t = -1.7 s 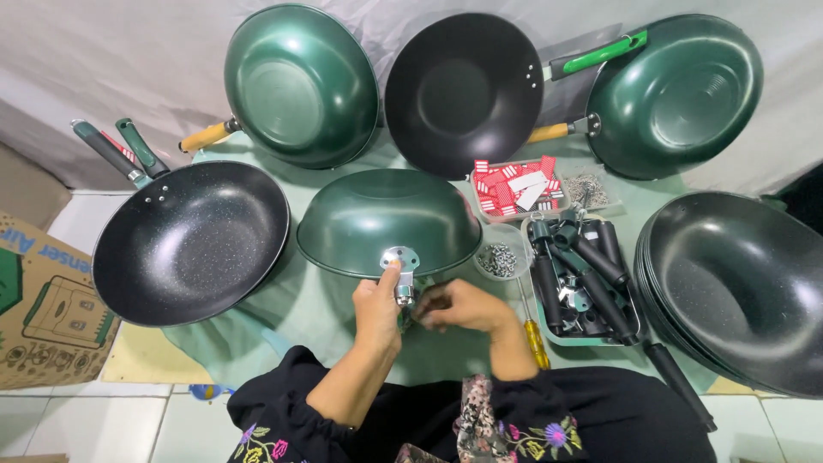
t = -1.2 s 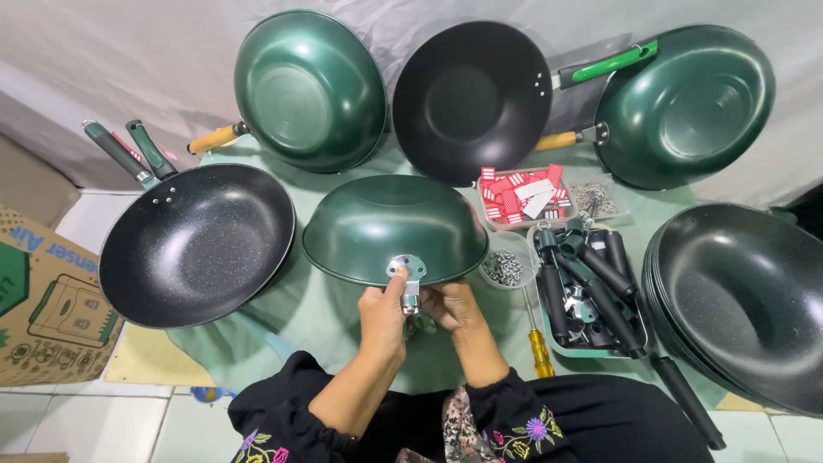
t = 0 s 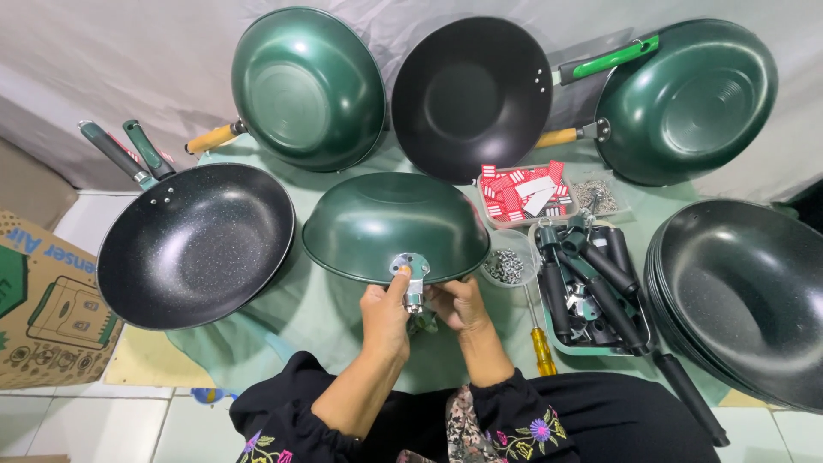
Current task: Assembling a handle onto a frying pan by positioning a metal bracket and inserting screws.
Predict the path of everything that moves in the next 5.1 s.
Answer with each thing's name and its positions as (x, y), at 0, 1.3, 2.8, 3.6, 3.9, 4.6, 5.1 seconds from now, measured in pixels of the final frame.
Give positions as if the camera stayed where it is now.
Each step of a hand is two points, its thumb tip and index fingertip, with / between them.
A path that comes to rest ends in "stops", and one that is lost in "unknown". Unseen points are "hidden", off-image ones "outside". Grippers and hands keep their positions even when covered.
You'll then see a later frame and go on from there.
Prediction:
small silver screw: hidden hidden hidden hidden hidden (502, 216) (426, 266)
right hand: (429, 280)/(436, 264) (453, 272)/(451, 264) (453, 291)/(454, 280) (504, 261)/(499, 260) (505, 255)/(504, 255) (506, 221)/(508, 217) (429, 272)/(428, 263)

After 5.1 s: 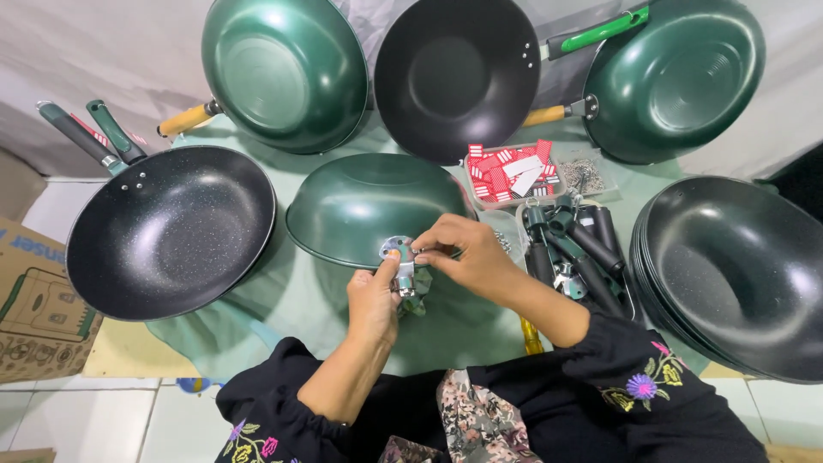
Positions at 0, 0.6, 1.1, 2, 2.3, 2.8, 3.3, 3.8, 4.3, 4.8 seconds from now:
right hand: (416, 258)/(415, 249) (417, 256)/(412, 252) (419, 252)/(412, 252) (416, 250)/(419, 253) (417, 252)/(417, 251) (417, 251)/(420, 252) (422, 253)/(417, 255) (420, 251)/(425, 246) (423, 247)/(417, 256) (426, 242)/(427, 241)

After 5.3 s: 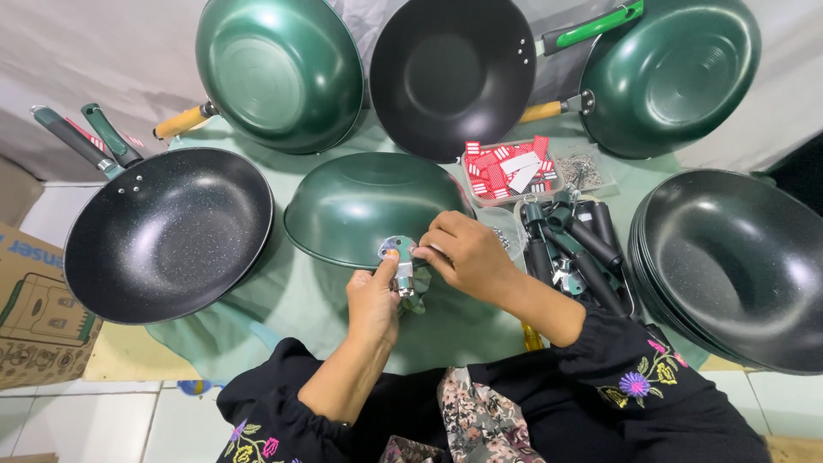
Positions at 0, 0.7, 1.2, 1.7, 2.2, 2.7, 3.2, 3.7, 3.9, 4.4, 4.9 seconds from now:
right hand: (416, 244)/(423, 247) (421, 239)/(424, 243) (414, 248)/(419, 248) (415, 249)/(411, 256) (415, 244)/(413, 251) (418, 238)/(422, 241) (415, 247)/(415, 252) (410, 249)/(418, 251) (434, 217)/(436, 219) (518, 192)/(518, 190) (501, 224)/(492, 222)

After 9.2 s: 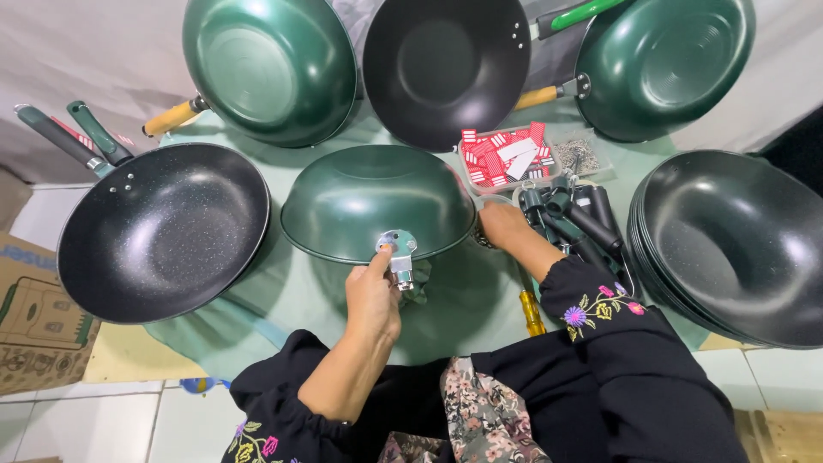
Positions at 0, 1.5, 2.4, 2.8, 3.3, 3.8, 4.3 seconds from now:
small silver screw: hidden (485, 191) (399, 234) stops
right hand: (483, 218)/(488, 216) (490, 197)/(492, 195) (403, 245)/(411, 244) (399, 238)/(408, 240) (399, 240)/(405, 233) (420, 252)/(427, 246) (414, 258)/(420, 253)

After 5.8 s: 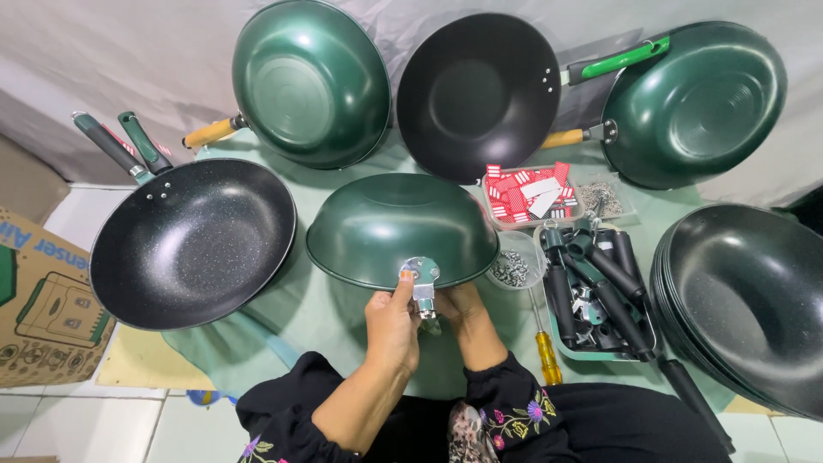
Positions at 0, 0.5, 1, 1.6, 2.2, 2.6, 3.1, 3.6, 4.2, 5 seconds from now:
right hand: (470, 361)/(471, 356) (476, 371)/(475, 365) (433, 307)/(431, 302) (435, 307)/(432, 303) (419, 268)/(417, 273) (417, 264)/(424, 271) (431, 252)/(428, 249) (420, 254)/(417, 255) (422, 254)/(421, 257) (421, 257)/(423, 260)

